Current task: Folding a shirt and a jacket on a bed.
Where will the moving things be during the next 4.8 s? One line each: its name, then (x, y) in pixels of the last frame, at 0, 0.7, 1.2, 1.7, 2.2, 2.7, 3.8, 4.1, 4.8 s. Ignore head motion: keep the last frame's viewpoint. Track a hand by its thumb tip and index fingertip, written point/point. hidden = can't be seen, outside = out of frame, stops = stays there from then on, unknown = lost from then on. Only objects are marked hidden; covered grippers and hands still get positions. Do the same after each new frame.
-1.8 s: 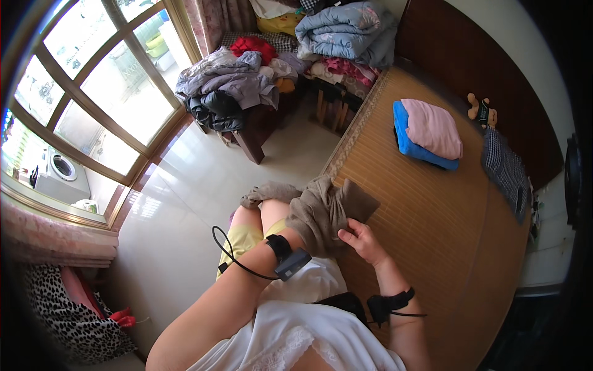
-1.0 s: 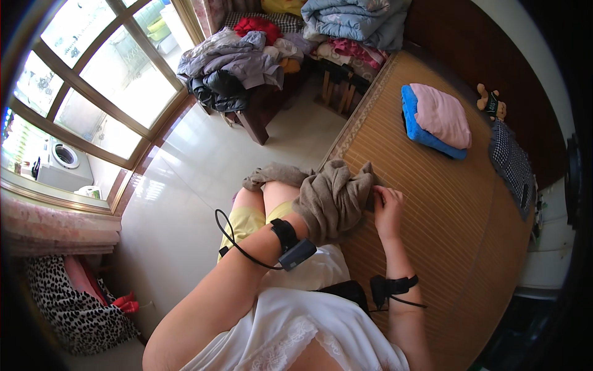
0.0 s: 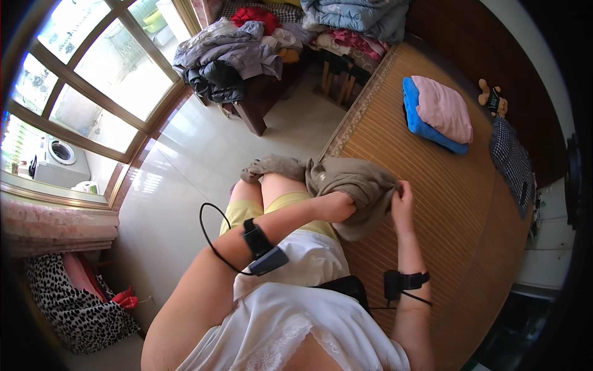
brown collared knit shirt: (359, 188) (375, 200) (369, 201) (375, 204) (374, 212) (368, 216) (367, 203) (355, 202) (339, 192)
left hand: (356, 212)/(354, 208) (215, 147)/(223, 140) (230, 145)/(234, 139) (310, 147)/(318, 129) (334, 184)/(341, 169) (317, 218)/(316, 218) (340, 182)/(339, 178) (318, 182)/(323, 179) (297, 178)/(291, 174)
right hand: (393, 189)/(392, 183) (452, 213)/(455, 208) (433, 209)/(442, 198) (468, 205)/(464, 190) (436, 233)/(440, 227) (419, 190)/(413, 191) (399, 225)/(400, 229) (366, 212)/(378, 194) (329, 211)/(331, 208)

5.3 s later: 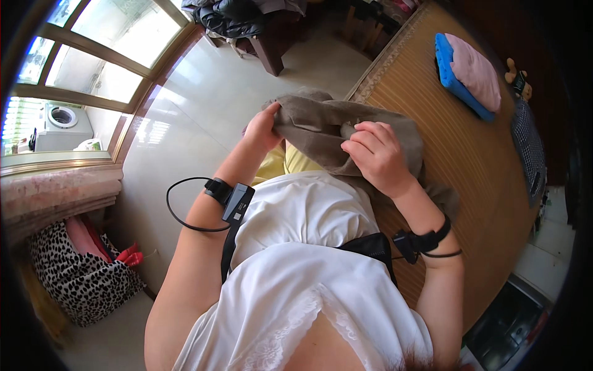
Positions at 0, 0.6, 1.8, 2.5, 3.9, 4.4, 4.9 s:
brown collared knit shirt: (338, 132) (346, 126) (351, 146) (353, 147) (507, 111) (506, 135) (532, 226)
left hand: (277, 101)/(289, 102) (295, 98)/(299, 97) (324, 206)/(323, 208) (304, 118)/(304, 112) (450, 110)/(452, 100) (556, 117)/(550, 113) (532, 243)/(563, 207)
right hand: (353, 150)/(352, 143) (347, 150)/(342, 148) (373, 150)/(367, 141) (341, 110)/(351, 100) unknown

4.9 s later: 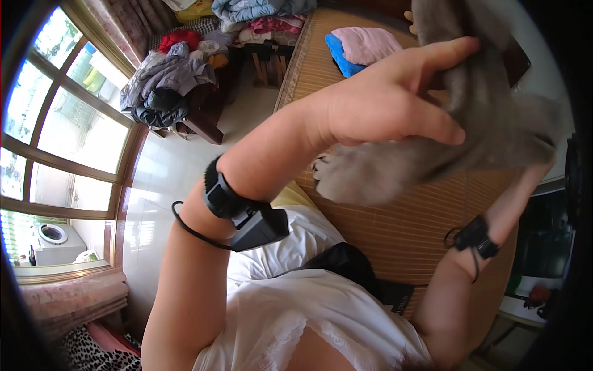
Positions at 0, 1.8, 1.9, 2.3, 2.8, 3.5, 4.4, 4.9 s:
brown collared knit shirt: (473, 125) (391, 175) (392, 175) (396, 160) (379, 161) (360, 146) (361, 159) (361, 159)
left hand: (454, 137)/(474, 74) (348, 166)/(345, 154) (349, 170)/(348, 159) (314, 191)/(317, 184) (329, 143)/(329, 137) (291, 148)/(290, 144) (288, 141)/(280, 140) (289, 140)/(282, 140)
right hand: (506, 117)/(524, 94) (395, 157)/(403, 146) (397, 155)/(403, 147) (335, 108)/(332, 97) (402, 110)/(404, 109) (394, 78)/(395, 78) (419, 150)/(424, 150) (417, 150)/(419, 147)

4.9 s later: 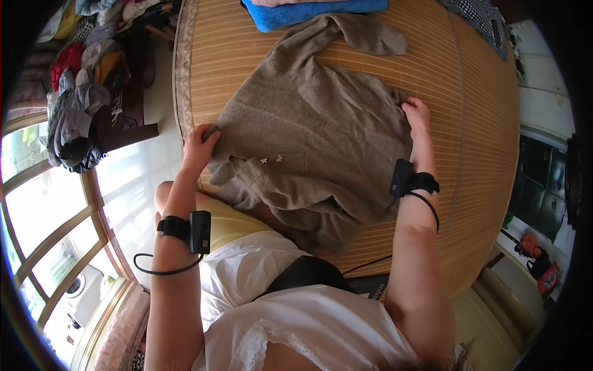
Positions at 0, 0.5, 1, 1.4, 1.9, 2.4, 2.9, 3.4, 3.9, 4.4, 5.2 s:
brown collared knit shirt: (320, 133) (320, 130) (323, 131) (307, 117) (308, 122) (314, 116) (307, 128) (309, 134) (277, 194) (303, 136) (311, 147)
left hand: (218, 133)/(211, 131) (211, 135)/(207, 134) (216, 129)/(209, 125) (193, 78)/(184, 71) (212, 157)/(215, 142) (202, 162)/(202, 142) (182, 150)/(181, 142) (233, 176)/(248, 155) (235, 180)/(249, 155) (232, 188)/(233, 185) (239, 187)/(233, 184)
right hand: (402, 104)/(405, 97) (435, 74)/(429, 76) (415, 135)/(421, 135) (431, 138)/(437, 136) (307, 229)/(314, 205) (402, 164)/(414, 159) (418, 188)/(420, 185) (299, 226)/(297, 214) outside (380, 195)/(383, 200) (413, 159)/(420, 148)

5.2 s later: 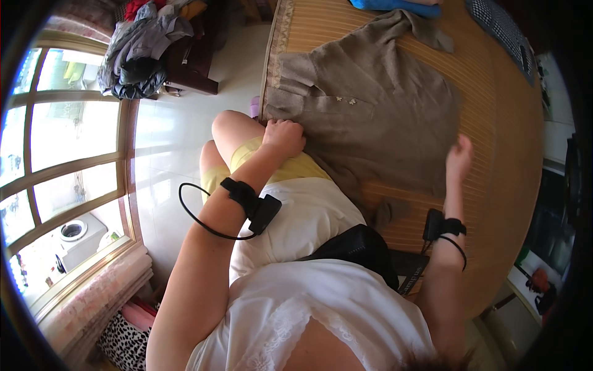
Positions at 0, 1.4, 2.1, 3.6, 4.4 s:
brown collared knit shirt: (375, 113) (369, 89) (367, 86) (360, 107) (363, 105)
left hand: (302, 139)/(295, 137) (303, 129)/(305, 111) (268, 93)/(281, 101) (310, 80)/(299, 77) (301, 53)/(301, 49)
right hand: (456, 144)/(461, 135) (303, 90)/(293, 77) (321, 123)/(312, 124) (342, 19)/(333, 16) (362, 32)/(354, 19)

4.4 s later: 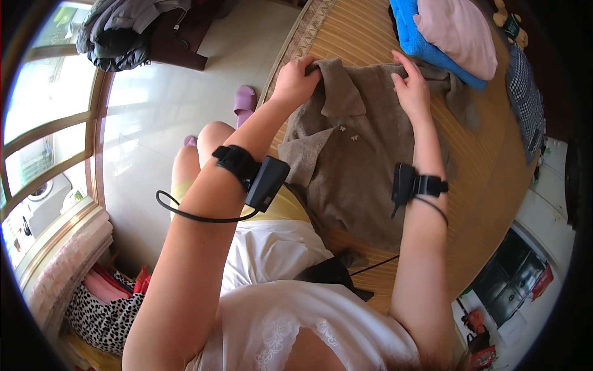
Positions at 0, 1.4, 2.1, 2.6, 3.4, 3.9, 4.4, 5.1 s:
brown collared knit shirt: (363, 156) (371, 154) (375, 154) (370, 155) (370, 177) (371, 144) (362, 135) (369, 137)
left hand: (317, 71)/(318, 63) (286, 175)/(290, 170) (270, 145)/(273, 137) (268, 149)/(279, 144) (278, 141)/(284, 131) (290, 127)/(289, 119) (293, 148)/(292, 136) (285, 146)/(285, 133)
right hand: (397, 72)/(395, 54) (338, 239)/(339, 238) (399, 225)/(401, 221) (385, 235)/(387, 229) (433, 266)/(443, 254) (434, 185)/(432, 180) (428, 129)/(437, 130) (436, 150)/(437, 153)

